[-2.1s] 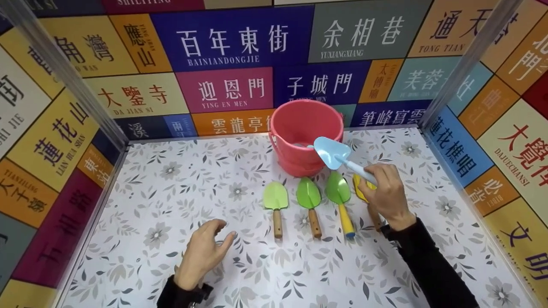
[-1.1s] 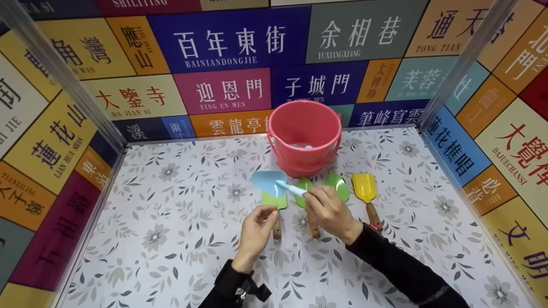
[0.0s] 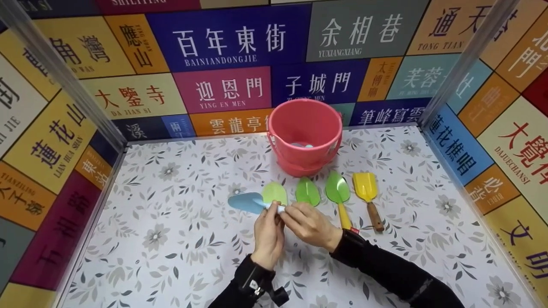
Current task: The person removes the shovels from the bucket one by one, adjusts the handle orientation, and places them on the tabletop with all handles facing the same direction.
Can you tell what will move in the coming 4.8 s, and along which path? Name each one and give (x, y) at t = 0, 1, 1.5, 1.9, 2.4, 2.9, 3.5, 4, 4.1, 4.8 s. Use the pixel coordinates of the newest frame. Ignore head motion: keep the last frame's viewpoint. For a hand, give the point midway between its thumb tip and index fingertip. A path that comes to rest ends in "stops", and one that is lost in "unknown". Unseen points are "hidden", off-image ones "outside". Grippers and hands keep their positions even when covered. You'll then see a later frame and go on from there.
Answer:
light blue shovel: (261, 205) (241, 196) (229, 206) (225, 209) (231, 206) (240, 209) stops
left hand: (284, 199) (257, 200) (239, 214) (236, 216) (242, 212) (248, 214) stops
right hand: (289, 210) (322, 199) (351, 202) (363, 211) (373, 215) (379, 221) stops

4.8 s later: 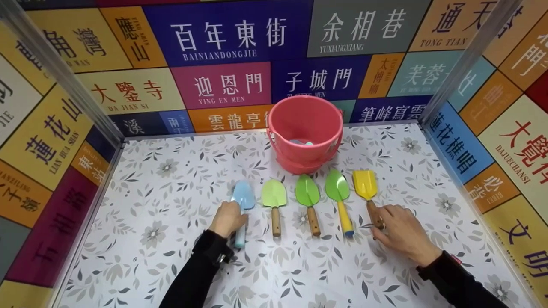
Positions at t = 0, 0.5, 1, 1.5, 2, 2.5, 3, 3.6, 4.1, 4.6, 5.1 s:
left hand: (248, 213) (243, 212) (230, 219) (226, 231) (227, 234) (231, 238) (229, 241) stops
right hand: (379, 219) (378, 200) (374, 159) (344, 128) (321, 131) (316, 136) (312, 140) (316, 141) (318, 140) (323, 132) (327, 128)

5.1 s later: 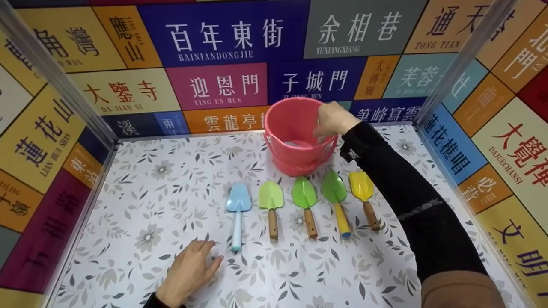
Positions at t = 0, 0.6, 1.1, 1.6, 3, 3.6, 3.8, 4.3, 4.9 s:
light blue shovel: (320, 139) (330, 126) (343, 127) (351, 150) (306, 204) (286, 208) (283, 214) (279, 216) (260, 209)
left hand: (224, 247) (223, 247) (223, 246) (226, 245) (276, 214) (297, 214) (297, 213) (294, 213) (275, 216)
right hand: (324, 129) (340, 109) (357, 113) (369, 147) (324, 215) (306, 224) (302, 229) (298, 236) (319, 231)

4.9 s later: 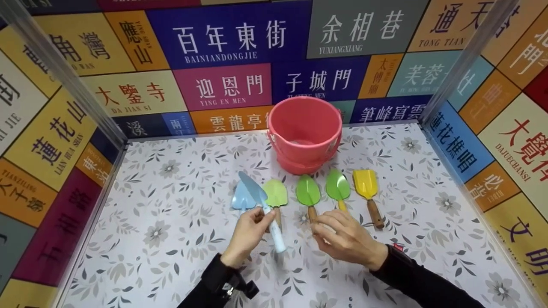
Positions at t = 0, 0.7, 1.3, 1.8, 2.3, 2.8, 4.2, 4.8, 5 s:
light blue shovel: (264, 205) (208, 207) (204, 210) (205, 210) (207, 211) stops
left hand: (279, 212) (218, 218) (213, 220) (213, 217) (214, 219) (216, 220) (228, 222) (242, 241) (242, 243)
right hand: (321, 226) (375, 210) (393, 214) (395, 216) (395, 217) (396, 218) (392, 209) (382, 161) (364, 135)

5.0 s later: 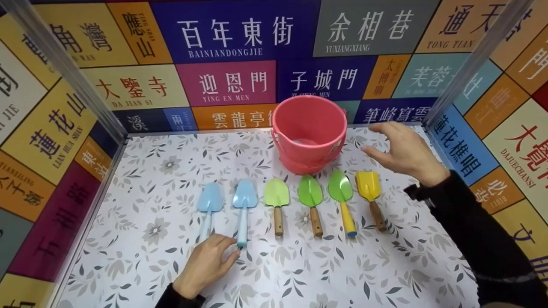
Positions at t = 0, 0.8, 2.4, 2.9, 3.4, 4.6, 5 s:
right hand: (371, 137) (309, 127) (316, 140) unknown

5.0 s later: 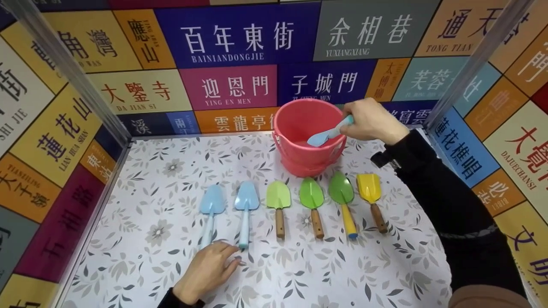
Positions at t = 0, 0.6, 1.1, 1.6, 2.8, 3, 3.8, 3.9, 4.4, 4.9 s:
light blue shovel: (332, 133) (346, 146) (355, 181) (337, 198) (283, 202) (279, 206) (272, 204) (269, 203) (239, 200) (193, 203)
left hand: (245, 251) (245, 250) (244, 246) (256, 226) (297, 202) (295, 203) (293, 204) (289, 203) (253, 208) (202, 213)
right hand: (349, 123) (373, 151) (384, 196) (367, 214) (311, 213) (306, 218) (304, 223) (306, 224) (348, 213) (388, 216)

